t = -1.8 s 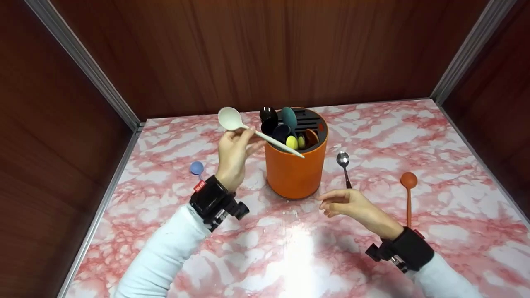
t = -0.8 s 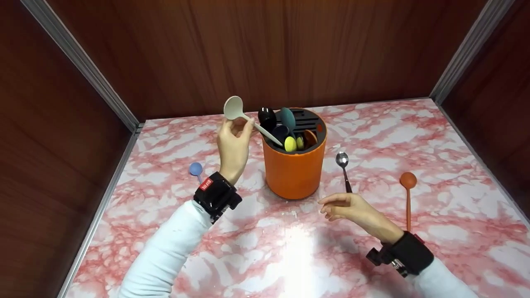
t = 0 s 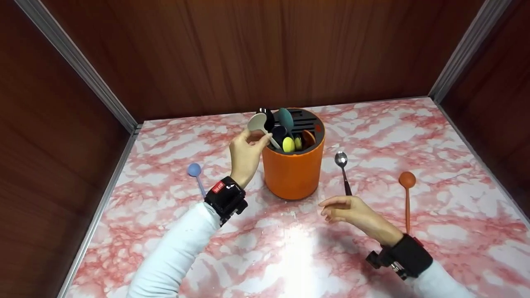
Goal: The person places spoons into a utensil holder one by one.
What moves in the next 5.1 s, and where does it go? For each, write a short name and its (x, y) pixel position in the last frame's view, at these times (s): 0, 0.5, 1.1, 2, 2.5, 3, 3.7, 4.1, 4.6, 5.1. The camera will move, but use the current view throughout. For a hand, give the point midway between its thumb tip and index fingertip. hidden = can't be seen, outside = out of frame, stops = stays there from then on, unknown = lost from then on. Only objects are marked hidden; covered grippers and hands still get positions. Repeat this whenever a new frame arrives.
light blue plastic spoon: (200, 184) (200, 184) (200, 184) (200, 184) (200, 184) (202, 185) (196, 175) (215, 184) (232, 189) (252, 202)
left hand: (273, 132) (272, 139) (249, 157) (207, 168) (202, 177) (204, 180) (216, 182) (227, 183) (243, 188) (260, 199)
right hand: (326, 207) (325, 209) (326, 210) (331, 212) (332, 212) (332, 212) (330, 214) (326, 213) (324, 214) (317, 216)

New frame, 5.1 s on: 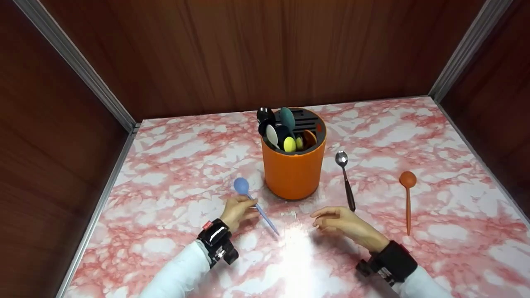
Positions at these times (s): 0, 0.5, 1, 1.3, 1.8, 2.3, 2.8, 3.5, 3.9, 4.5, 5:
light blue plastic spoon: (256, 204) (271, 216) (279, 218) (282, 218) (282, 217) (282, 209) (283, 202) (282, 192) (281, 184) (276, 170) (266, 152)
left hand: (260, 199) (274, 208) (283, 212) (285, 212) (284, 209) (284, 200) (283, 192) (283, 182) (283, 174) (276, 159) (267, 143)
right hand: (318, 216) (311, 224) (303, 231) (303, 234) (303, 231) (303, 225) (306, 219) (307, 211) (307, 203) (309, 198) (310, 206)

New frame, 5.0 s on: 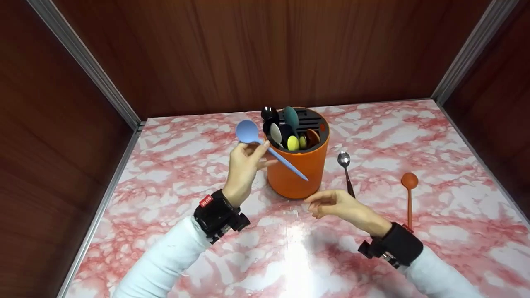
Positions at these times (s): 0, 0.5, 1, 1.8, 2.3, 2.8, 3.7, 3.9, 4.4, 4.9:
light blue plastic spoon: (270, 150) (264, 134) (266, 129) (275, 128) (278, 128) (278, 134) (288, 142) stops
left hand: (272, 141) (268, 127) (271, 122) (283, 122) (287, 130) (288, 140) (282, 171) (282, 178) (284, 189) (290, 196)
right hand: (312, 204) (317, 207) (320, 207) (322, 209) (323, 211) (323, 211) (334, 195) (340, 185) (353, 170) (353, 166)

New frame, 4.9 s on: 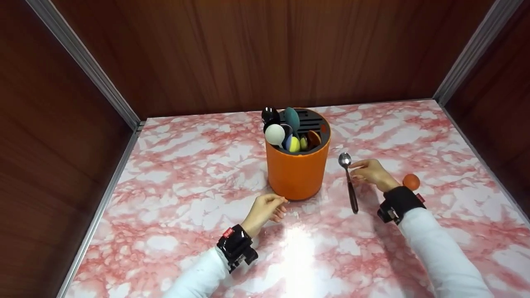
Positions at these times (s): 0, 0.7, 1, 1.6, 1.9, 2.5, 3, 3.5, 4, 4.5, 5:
metal spoon with dark handle: (349, 182) (349, 181) (349, 182) (350, 185) (351, 186) (348, 186) (343, 192) (341, 199) (331, 204) (326, 208) (326, 210)
left hand: (290, 197) (292, 202) (292, 204) (293, 207) (294, 207) (295, 208) (298, 209) (299, 210) (306, 215) (315, 223) (321, 227)
right hand: (354, 167) (352, 174) (350, 177) (351, 180) (351, 181) (349, 181) (346, 187) (344, 193) (335, 197) (330, 202) (330, 204)

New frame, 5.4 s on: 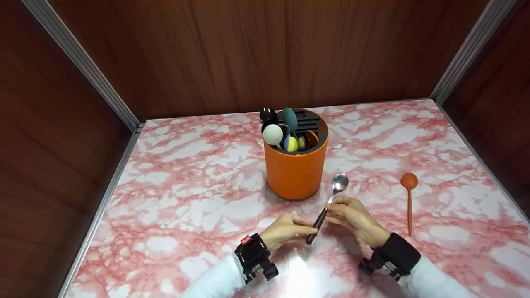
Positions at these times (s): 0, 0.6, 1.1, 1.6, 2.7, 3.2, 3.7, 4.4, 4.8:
metal spoon with dark handle: (326, 208) (329, 202) (332, 194) (333, 183) (337, 143) (341, 123) (345, 108) (331, 116) (327, 123)
left hand: (321, 226) (323, 221) (325, 215) (326, 205) (328, 165) (321, 156) (315, 172) (301, 197) (297, 204)
right hand: (331, 202) (334, 196) (338, 189) (339, 178) (343, 137) (345, 119) (348, 106) (331, 118) (326, 128)

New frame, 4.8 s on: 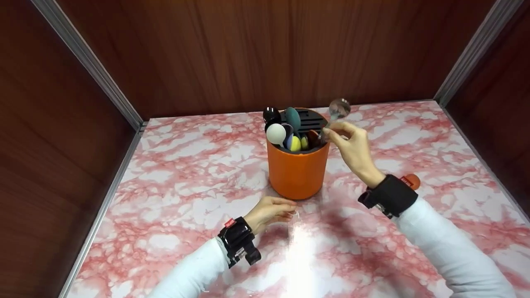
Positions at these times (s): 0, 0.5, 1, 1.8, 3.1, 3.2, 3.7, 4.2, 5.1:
metal spoon with dark handle: (330, 123) (317, 122) stops
orange plastic spoon: (412, 181) (412, 181) (412, 181) (412, 181) (412, 201) (412, 201) (405, 200) (394, 194) (364, 195)
left hand: (299, 204) (296, 209) (297, 213) (299, 221) (298, 224) (298, 224) (299, 226) (301, 225) (309, 224)
right hand: (329, 128) (347, 142) (372, 150) (406, 173) (412, 196) (412, 197) (404, 197) (395, 190) (370, 191)

